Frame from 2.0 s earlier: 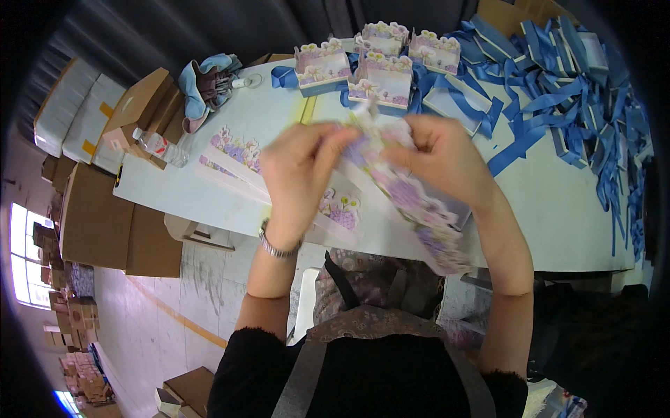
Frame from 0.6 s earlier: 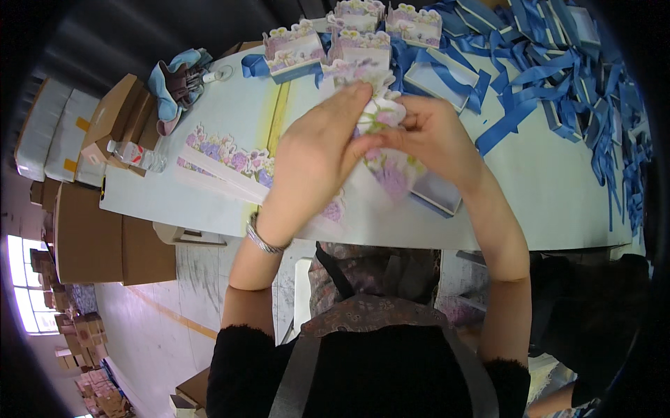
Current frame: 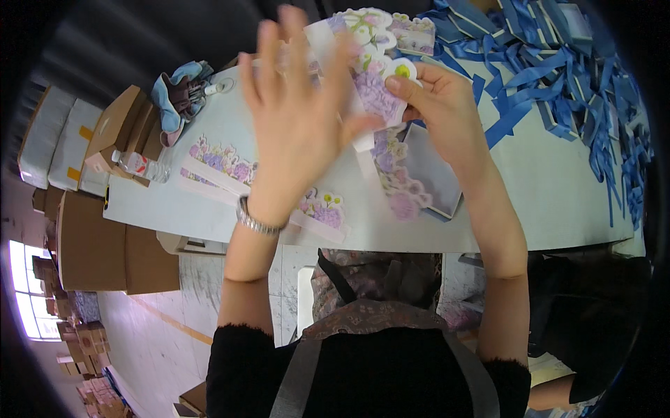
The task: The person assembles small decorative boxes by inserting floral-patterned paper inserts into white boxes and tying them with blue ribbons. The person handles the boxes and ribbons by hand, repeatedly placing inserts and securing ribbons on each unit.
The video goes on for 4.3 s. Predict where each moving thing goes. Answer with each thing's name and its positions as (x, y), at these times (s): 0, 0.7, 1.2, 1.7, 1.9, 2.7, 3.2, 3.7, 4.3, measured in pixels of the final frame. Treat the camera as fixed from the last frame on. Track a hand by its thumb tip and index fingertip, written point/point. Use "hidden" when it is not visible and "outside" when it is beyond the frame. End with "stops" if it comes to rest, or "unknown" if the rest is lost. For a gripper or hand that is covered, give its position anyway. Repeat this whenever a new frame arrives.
floral paper insert: (372, 89) (408, 158) (496, 208) (416, 175) (408, 190) (413, 205) (425, 205) (414, 201) (420, 216)
blue and white box with ribbon: (431, 172) (431, 172) (431, 172) (431, 172) (431, 172) (405, 203) (423, 206) (413, 200) (418, 211)
left hand: (362, 96)/(340, 48) (372, 140)/(353, 113) (416, 151)/(414, 124) (381, 132)/(379, 122) (368, 152)/(375, 132) (374, 180)/(374, 173) (389, 192)/(383, 177) (384, 199)/(380, 184) (390, 205)/(386, 184)
right hand: (387, 84)/(377, 82) (495, 204)/(470, 186) (537, 197)/(529, 186) (471, 143)/(460, 130) (447, 154)/(436, 130) (446, 233)/(442, 179) (443, 160)/(434, 145) (406, 154)/(395, 145) (408, 162)/(398, 155)

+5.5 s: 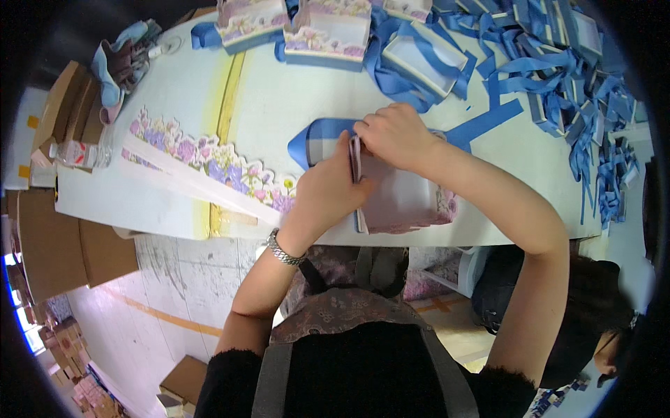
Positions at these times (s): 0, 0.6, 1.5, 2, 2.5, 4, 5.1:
floral paper insert: (419, 209) (444, 34) outside stops
blue and white box with ribbon: (398, 190) (436, 42) outside stops
blue and white box with ribbon: (424, 60) (432, 83) (443, 124) (400, 187) (432, 136) stops
floral paper insert: (215, 172) (215, 172) (215, 172) (215, 172) (210, 179) (373, 216) (365, 168)
left hand: (364, 182)/(337, 141) (396, 1)/outside (301, 155)/(297, 115) (283, 180)/(277, 143) (221, 216)/(206, 198) (344, 173)/(335, 122) (316, 126)/(306, 98)
right hand: (370, 138)/(376, 128) (514, 69)/(468, 53) (462, 157)/(463, 147) (423, 239)/(420, 228) (285, 192)/(286, 170) (351, 197)/(344, 165) (351, 155)/(331, 130)

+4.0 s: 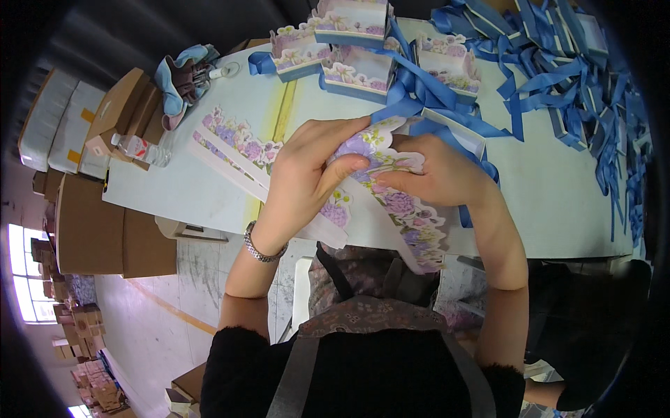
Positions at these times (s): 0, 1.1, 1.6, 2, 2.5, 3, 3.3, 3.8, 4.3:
floral paper insert: (385, 183) (384, 155) (355, 114) (345, 136) (347, 101) (423, 188) (363, 205) (368, 265) (307, 265)
left hand: (370, 162)/(363, 124) (350, 127)/(343, 108) (337, 100)/(322, 64) (312, 107)/(298, 123) (356, 166)/(367, 127) (415, 148)/(403, 102) (359, 152)/(371, 142) (365, 159)/(378, 149) (315, 159)/(313, 161)
right hand: (376, 183)/(372, 162) (379, 155)/(364, 137) (364, 147)/(356, 136) (358, 145)/(354, 140) (378, 100)/(361, 116) (497, 225)/(484, 210) (479, 179)/(490, 179) (504, 116)/(508, 101) (362, 98)/(343, 84)

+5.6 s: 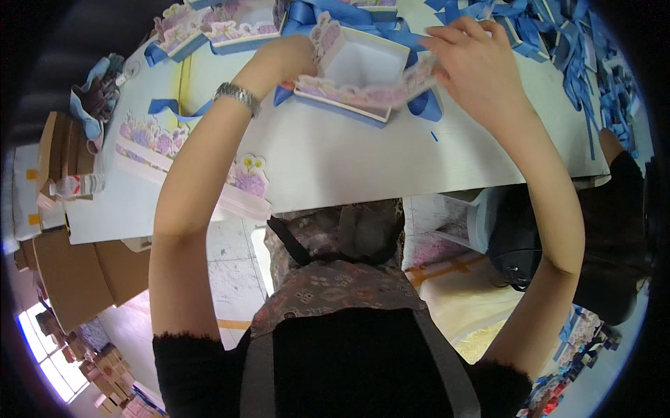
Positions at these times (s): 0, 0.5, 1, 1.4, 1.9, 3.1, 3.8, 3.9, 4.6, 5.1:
blue and white box with ribbon: (356, 73) (330, 138) (353, 101) (317, 143) (317, 143) (334, 171) (339, 176) (341, 175) (341, 192) (328, 178)
floral paper insert: (366, 96) (316, 183) (264, 148) (326, 155) (306, 162) (343, 189) (330, 198) (333, 196) (330, 213) (330, 202)
left hand: (299, 75)/(292, 74) (278, 123)/(274, 109) (300, 177)/(287, 138) (346, 209)/(350, 198) (349, 212)/(356, 202) (298, 149)/(292, 128) (310, 156)/(302, 134) (310, 156)/(304, 136) (323, 166)/(320, 148) (317, 158)/(307, 114)
right hand: (442, 57)/(435, 47) (380, 172)/(380, 169) (383, 193)/(377, 188) (346, 98)/(362, 78) (389, 87)/(395, 80) (313, 114)/(310, 110) (356, 106)/(358, 95) (363, 103)/(357, 91) (382, 129)/(370, 112) (364, 120)/(361, 108)

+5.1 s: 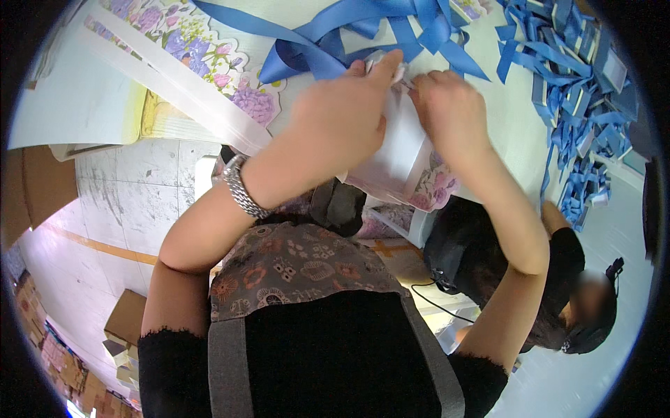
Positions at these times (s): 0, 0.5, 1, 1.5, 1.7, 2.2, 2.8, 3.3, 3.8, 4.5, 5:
blue and white box with ribbon: (393, 141) (397, 128) (400, 113) (553, 107) (608, 79) outside stops
floral paper insert: (427, 178) (435, 172) (427, 140) (571, 130) (613, 81) outside stops
floral paper insert: (188, 61) (188, 61) (188, 61) (188, 61) (188, 61) (188, 61) (188, 61) (188, 61) (188, 61) (188, 61) (173, 57)
blue and white box with ribbon: hidden hidden outside outside outside outside (538, 31) (551, 89) (305, 12) (432, 54) (469, 71)
blue and white box with ribbon: hidden hidden hidden hidden hidden outside outside (508, 19) stops
left hand: (367, 109)/(382, 59) (361, 105)/(376, 48) (357, 77)/(371, 33) (502, 63)/(507, 22) (479, 13)/outside outside outside (521, 34)/outside outside (281, 24)/outside (127, 70)/(115, 59)
right hand: (417, 96)/(418, 83) (405, 86)/(405, 86) (415, 92)/(426, 79) (524, 149)/(541, 142) (587, 97)/(590, 100) outside (536, 59)/(540, 32) (543, 142)/(540, 118) (493, 227)/(498, 151) (411, 97)/(423, 85) (194, 53)/(203, 19)

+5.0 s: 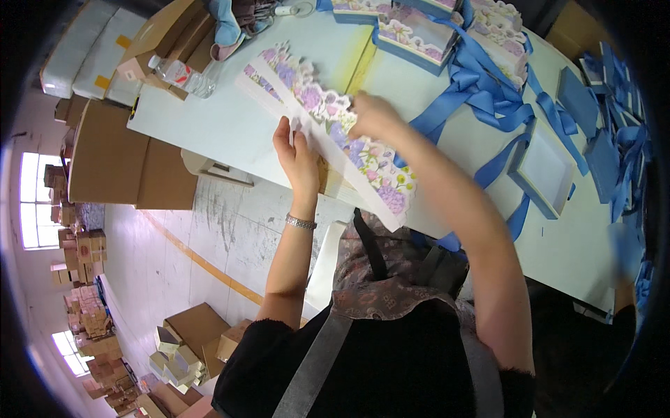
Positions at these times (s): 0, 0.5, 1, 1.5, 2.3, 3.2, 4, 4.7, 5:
floral paper insert: (335, 136) (335, 135) (435, 150) (453, 160) (446, 147) (463, 122) (506, 203) (558, 201) (541, 188)
left hand: (298, 133)/(286, 120) (321, 112)/(314, 104) (436, 125)/(412, 94) (433, 99)/(410, 109) (424, 73)/(409, 76) (464, 65)/(431, 75) (462, 320)/(482, 300) (548, 149)/(534, 149) (526, 149)/(504, 147)
right hand: (351, 137)/(357, 110) (429, 190)/(430, 178) (458, 166)/(453, 152) (460, 168)/(464, 147) (471, 166)/(465, 142) (474, 154)/(469, 150) (534, 139)/(509, 135) (612, 199)/(609, 191) (583, 175)/(602, 144)

